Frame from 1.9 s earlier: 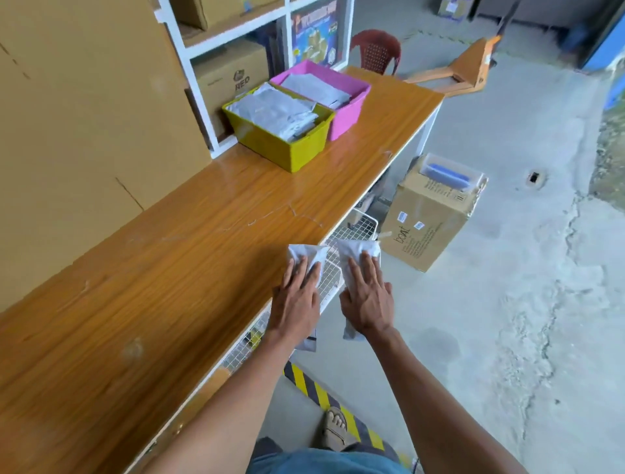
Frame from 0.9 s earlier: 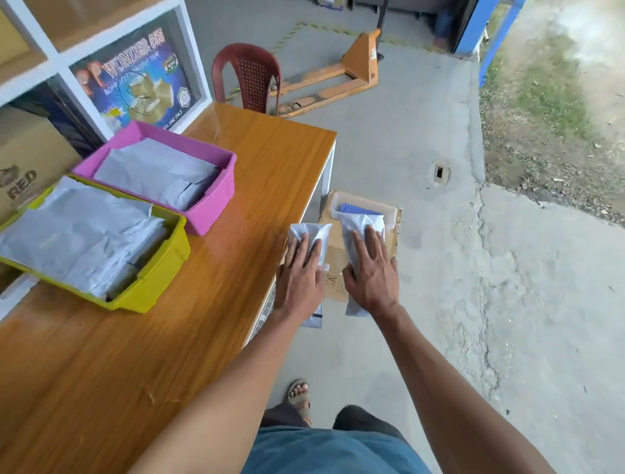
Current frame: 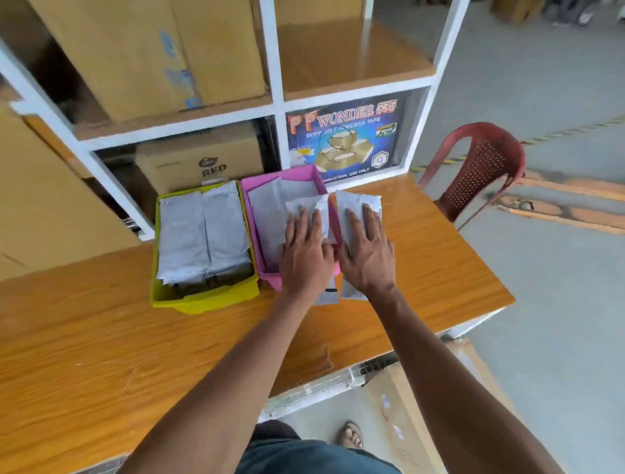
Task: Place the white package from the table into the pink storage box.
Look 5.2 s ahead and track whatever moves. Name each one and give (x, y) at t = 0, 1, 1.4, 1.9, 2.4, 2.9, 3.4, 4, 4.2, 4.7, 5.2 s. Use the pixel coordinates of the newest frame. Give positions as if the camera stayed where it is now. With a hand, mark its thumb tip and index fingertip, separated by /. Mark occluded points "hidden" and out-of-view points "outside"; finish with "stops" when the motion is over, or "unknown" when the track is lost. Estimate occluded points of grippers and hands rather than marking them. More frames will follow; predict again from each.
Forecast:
white package: (311, 242) (267, 206) (271, 203) (272, 207) (272, 210) (273, 211) stops
white package: (359, 241) (301, 198) (305, 195) (305, 199) (305, 206) (306, 207) stops
left hand: (323, 240)/(313, 210) (281, 200)/(267, 182) (286, 195)/(273, 180) (286, 202)/(275, 186) (286, 210)/(277, 191) (287, 211)/(278, 193) (287, 199)/(278, 183) (355, 230)/(358, 216) (372, 269)/(381, 254) (344, 284)/(351, 265) (253, 282)/(243, 267)
right hand: (336, 241)/(351, 212) (286, 213)/(291, 188) (291, 204)/(292, 180) (292, 204)/(291, 184) (288, 218)/(290, 191) (287, 220)/(289, 193) (295, 201)/(291, 185) (371, 229)/(372, 216) (395, 274)/(399, 259) (363, 288)/(368, 268) (274, 278)/(278, 261)

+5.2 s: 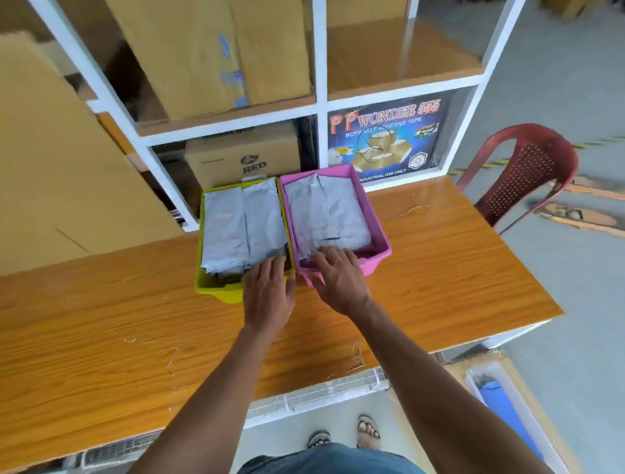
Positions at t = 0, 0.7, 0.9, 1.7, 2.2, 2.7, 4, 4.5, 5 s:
pink storage box: (333, 223) (333, 221) (334, 223) (334, 224) (362, 226) (395, 224) (444, 202) (449, 202) (450, 198)
yellow storage box: (245, 237) (243, 239) (244, 239) (246, 238) (273, 235) (305, 229) (359, 214) (365, 213) (366, 208)
left hand: (291, 277)/(281, 262) (266, 285)/(255, 280) (266, 285)/(258, 270) (261, 290)/(273, 271) (301, 282)/(302, 273) (333, 278)/(340, 264) (412, 257)/(422, 241) (419, 256)/(432, 240) (420, 249)/(432, 234)
right hand: (311, 274)/(315, 258) (327, 272)/(339, 263) (326, 271)/(334, 259) (330, 272)/(323, 256) (350, 275)/(352, 261) (389, 273)/(389, 252) (471, 242)/(468, 219) (479, 241)/(476, 220) (480, 235)/(472, 219)

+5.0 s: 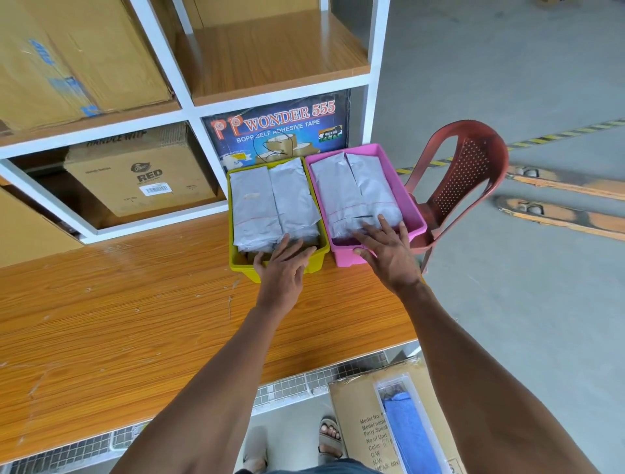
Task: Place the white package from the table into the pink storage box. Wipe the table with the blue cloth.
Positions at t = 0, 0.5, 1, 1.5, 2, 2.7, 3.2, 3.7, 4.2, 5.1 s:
blue cloth: (411, 433) (411, 433) (411, 433) (411, 433) (411, 433) (411, 433) (417, 437) (417, 434) (423, 447) (394, 416)
left hand: (298, 264)/(311, 248) (298, 261)/(310, 247) (307, 263)/(306, 239) (337, 332)/(348, 320) (354, 435)/(366, 431) (395, 441)/(406, 436) (410, 445)/(416, 440) (419, 469)/(430, 450) (423, 440)/(425, 439) (376, 369)/(375, 369)
right hand: (359, 249)/(356, 230) (357, 243)/(357, 230) (358, 245)/(362, 223) (371, 332)/(379, 321) outside/(393, 470) outside outside (431, 460)/(432, 455) (420, 471)/(436, 455) (442, 433)/(425, 438)

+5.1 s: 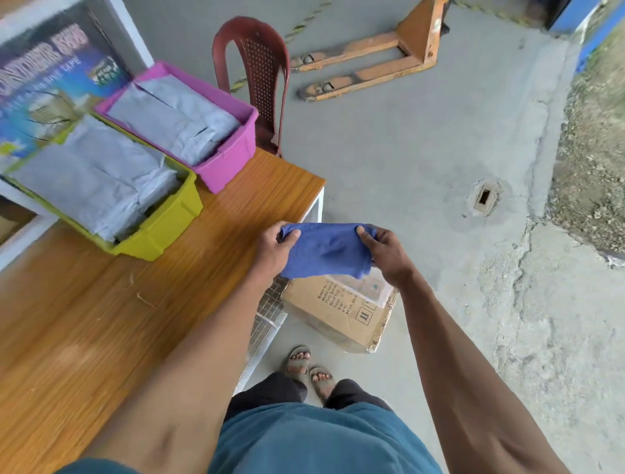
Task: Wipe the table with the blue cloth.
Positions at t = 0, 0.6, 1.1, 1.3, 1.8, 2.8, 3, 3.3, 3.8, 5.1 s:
blue cloth: (327, 249) (204, 312) outside outside outside outside outside outside outside outside
left hand: (296, 232)/(295, 234) (130, 319)/(144, 330) outside outside outside unknown
right hand: (356, 228)/(351, 243) (203, 258)/(206, 274) outside outside outside outside outside outside outside outside

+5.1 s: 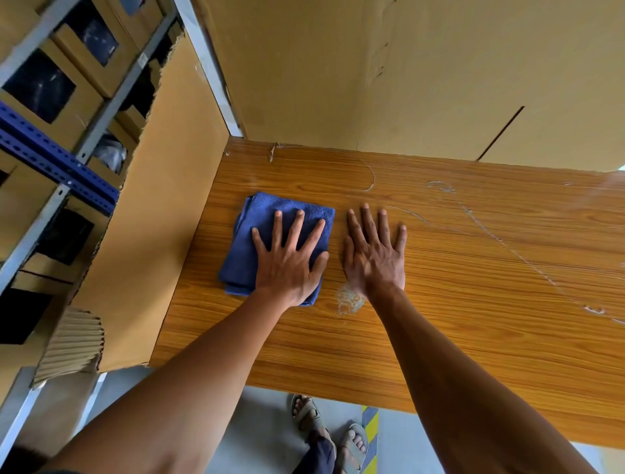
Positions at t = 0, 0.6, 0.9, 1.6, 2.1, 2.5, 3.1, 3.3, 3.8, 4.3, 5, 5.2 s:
blue cloth: (277, 246) (266, 256) (264, 241) (248, 217) (253, 193) (262, 208) (256, 197) (256, 198) (251, 195) (250, 189) (253, 172) (250, 197)
left hand: (323, 251)/(316, 220) (304, 254)/(302, 226) (303, 236)/(299, 210) (285, 206)/(273, 181) (290, 187)/(272, 165) (284, 194)/(267, 171) (283, 183)/(254, 163) (281, 183)/(255, 170) (278, 181)/(245, 165) (283, 182)/(249, 157) (285, 164)/(247, 144) (284, 189)/(244, 167)
right hand: (351, 237)/(358, 209) (347, 236)/(357, 208) (343, 232)/(358, 202) (338, 220)/(354, 193) (337, 217)/(352, 189) (336, 214)/(353, 186) (332, 202)/(349, 175) stops

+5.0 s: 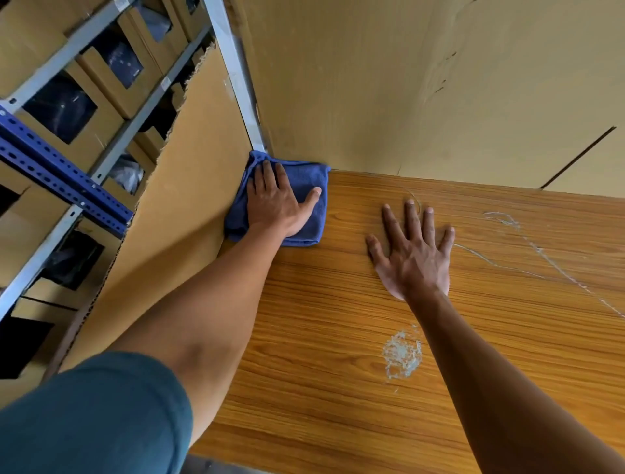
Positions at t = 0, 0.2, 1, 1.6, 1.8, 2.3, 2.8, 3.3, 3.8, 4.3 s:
blue cloth: (279, 199) (276, 228) (283, 206) (310, 227) (312, 209) (322, 223) (316, 226) (322, 210) (332, 209) (314, 215)
left hand: (317, 191)/(274, 168) (316, 220)/(271, 193) (323, 198)/(282, 174) (349, 221)/(310, 188) (349, 201)/(313, 174) (362, 223)/(331, 189) (356, 214)/(323, 182) (370, 202)/(349, 177) (380, 202)/(362, 176) (355, 200)/(331, 178)
right hand: (374, 235)/(392, 204) (374, 235)/(393, 204) (374, 235)/(392, 204) (374, 235)/(392, 204) (374, 235)/(392, 204) (386, 234)/(394, 204) (392, 239)/(398, 209) (401, 243)/(410, 212) stops

